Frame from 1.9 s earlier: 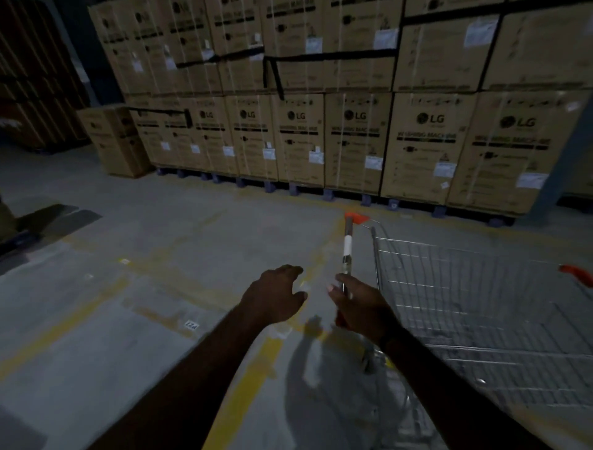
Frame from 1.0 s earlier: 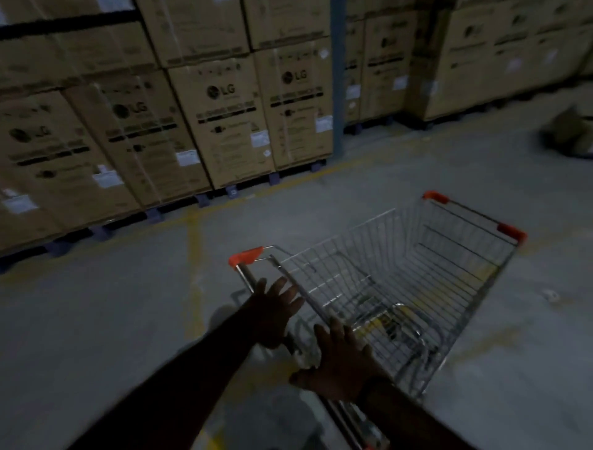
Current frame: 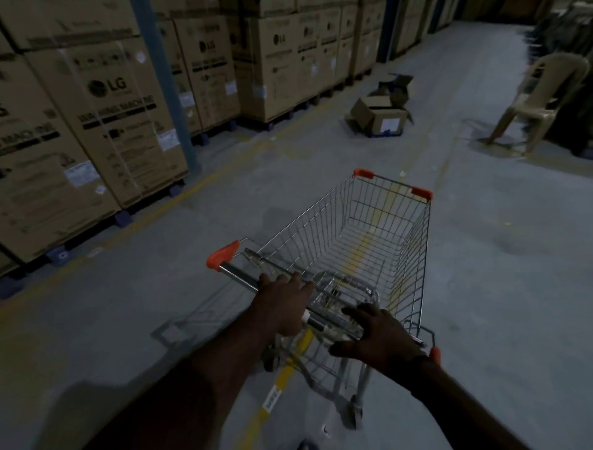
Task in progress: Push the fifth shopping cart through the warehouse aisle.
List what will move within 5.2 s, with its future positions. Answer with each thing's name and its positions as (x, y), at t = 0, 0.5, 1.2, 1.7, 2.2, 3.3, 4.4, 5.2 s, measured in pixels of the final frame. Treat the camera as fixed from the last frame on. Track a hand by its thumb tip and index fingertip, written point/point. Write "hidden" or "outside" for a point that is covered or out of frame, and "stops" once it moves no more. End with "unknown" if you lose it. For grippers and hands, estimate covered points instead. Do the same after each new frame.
wire shopping cart with orange corners: (357, 255) (361, 203) (376, 160) (422, 136) (465, 127) (585, 113) outside outside
left hand: (299, 324)/(309, 276) (305, 261)/(321, 229) (339, 207)/(359, 187) (384, 159)/(400, 159) (427, 144)/(434, 148) (541, 128)/(541, 137) outside outside
right hand: (328, 345)/(343, 303) (321, 270)/(341, 251) (340, 206)/(368, 207) (374, 164)/(400, 181) (413, 152)/(438, 171) (546, 133)/(563, 156) outside outside

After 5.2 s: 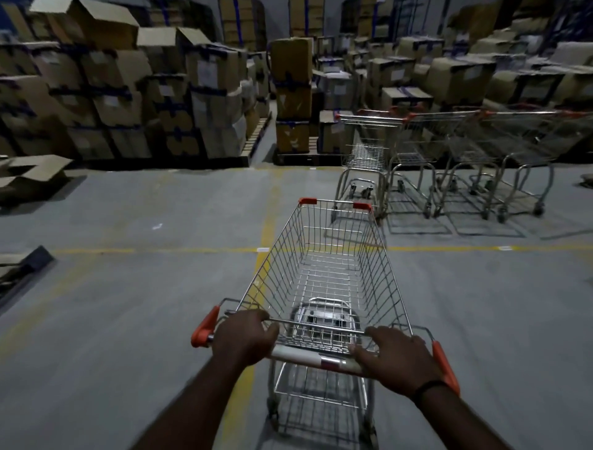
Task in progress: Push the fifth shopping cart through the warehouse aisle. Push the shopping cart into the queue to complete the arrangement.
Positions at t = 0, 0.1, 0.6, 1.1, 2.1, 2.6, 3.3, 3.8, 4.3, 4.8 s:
wire shopping cart with orange corners: (327, 278) (318, 257) (287, 178) (293, 142) (289, 109) (288, 108) (311, 99) hidden hidden hidden
left hand: (279, 321)/(269, 315) (274, 292)/(266, 290) (265, 211)/(259, 215) (270, 165)/(266, 169) (275, 127)/(272, 131) (281, 122)/(277, 126) (361, 107)/(360, 109) (431, 112)/(430, 116) (490, 111)/(491, 115) (539, 112)/(541, 113)
right hand: (350, 341)/(362, 327) (337, 309)/(351, 302) (302, 210)/(319, 216) (301, 167)/(310, 171) (299, 125)/(306, 130) (301, 124)/(306, 127) (364, 108)/(369, 112) (432, 104)/(439, 106) (492, 104)/(502, 107) (545, 105)/(554, 108)

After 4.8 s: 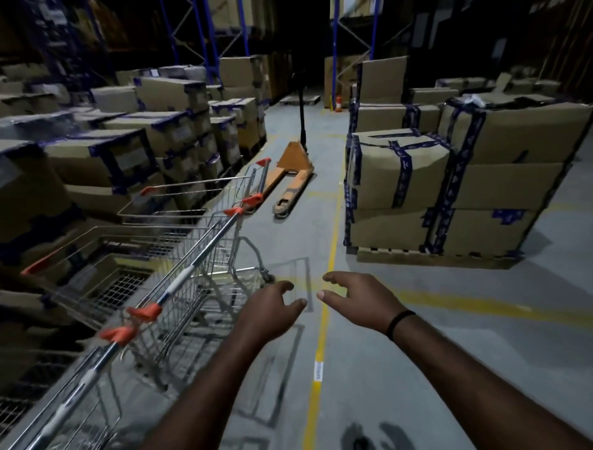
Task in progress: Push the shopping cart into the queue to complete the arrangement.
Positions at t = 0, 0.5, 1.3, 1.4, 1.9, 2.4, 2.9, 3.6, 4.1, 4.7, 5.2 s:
wire shopping cart with one orange front corner: (206, 215) (206, 215) (208, 213) (207, 213) (202, 222) (208, 228) (225, 227) (248, 227) (260, 225) (264, 228) (267, 228)
left hand: (306, 299)/(292, 283) (308, 193)/(293, 193) (264, 183)/(261, 186) (263, 184)/(259, 189) (265, 180)/(261, 201) (272, 190)/(260, 209) (290, 196)/(280, 214) (324, 191)/(311, 211) (344, 190)/(327, 213) (347, 192)/(333, 216) (354, 189)/(335, 213)
right hand: (318, 290)/(323, 275) (314, 187)/(313, 181) (268, 168)/(264, 166) (263, 173)/(258, 170) (260, 178)/(255, 187) (270, 179)/(279, 183) (291, 182)/(299, 187) (321, 181)/(327, 187) (338, 181)/(345, 184) (341, 183)/(347, 186) (345, 183)/(352, 186)

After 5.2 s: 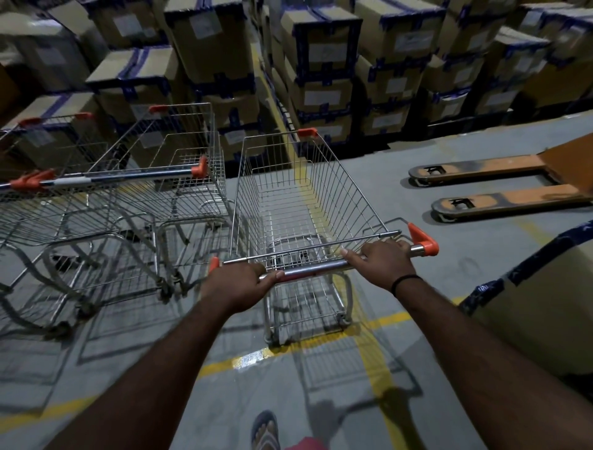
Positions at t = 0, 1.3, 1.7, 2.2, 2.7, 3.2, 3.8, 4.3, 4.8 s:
wire shopping cart with one orange front corner: (298, 209) (316, 203) stops
wire shopping cart with white-labelled handle: (159, 160) (159, 160) (159, 160) (159, 160) (166, 156) (162, 162) (152, 183) (135, 210) (123, 231)
left hand: (281, 270)/(265, 269) (265, 243)/(259, 240) (142, 212)/(146, 215) (75, 185)/(77, 184) (82, 191)/(78, 173) (74, 194)/(72, 194) (54, 228)/(53, 225) (28, 277)/(25, 271) (9, 311)/(2, 305)
right hand: (342, 251)/(368, 266) (299, 237)/(311, 230) (159, 210)/(177, 200) (81, 186)/(108, 183) (112, 169)/(146, 170) (140, 190)/(165, 169) (129, 222)/(154, 207) (121, 266)/(143, 249) (120, 300)/(139, 286)

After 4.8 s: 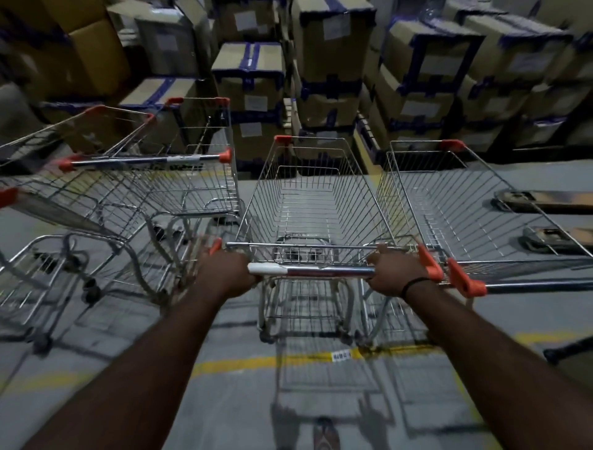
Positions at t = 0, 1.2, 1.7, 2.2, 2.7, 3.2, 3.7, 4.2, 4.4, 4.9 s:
wire shopping cart with white-labelled handle: (312, 213) (312, 219) (310, 224) (309, 227) (308, 226) (310, 226) (325, 220) stops
left hand: (265, 272)/(248, 266) (271, 293)/(252, 286) (272, 301)/(251, 292) (271, 306)/(250, 299) (270, 312)/(252, 302) (273, 315)/(256, 306) (250, 267)/(245, 255) (186, 183)/(168, 159) (158, 170)/(139, 148) (125, 158)/(118, 158)
right hand: (365, 278)/(367, 268) (385, 292)/(375, 283) (388, 297)/(374, 283) (388, 303)/(380, 290) (394, 308)/(388, 286) (394, 306)/(383, 278) (310, 278)/(313, 249) (211, 185)/(228, 161) (177, 167)/(191, 149) (152, 157)/(177, 162)

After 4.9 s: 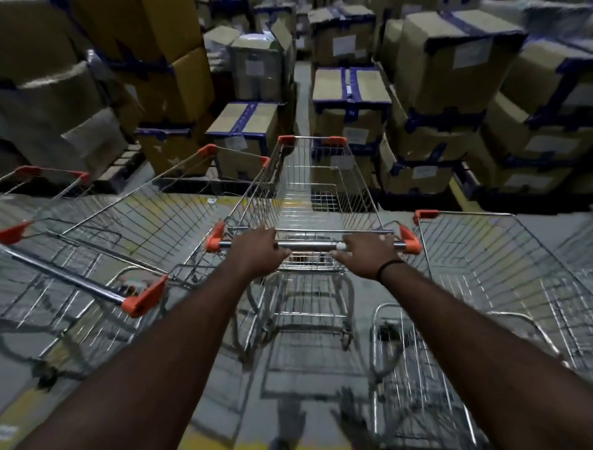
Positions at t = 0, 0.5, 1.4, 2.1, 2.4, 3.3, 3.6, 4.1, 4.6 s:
wire shopping cart with orange corners: (312, 199) (309, 206) (313, 275) (280, 345) (268, 369) (272, 445) outside outside outside
left hand: (291, 249)/(274, 241) (288, 257)/(269, 263) (290, 365)/(267, 356) outside/(221, 445) outside outside outside outside outside
right hand: (328, 250)/(342, 248) (331, 259)/(351, 263) (349, 363)/(378, 362) outside outside outside outside outside outside

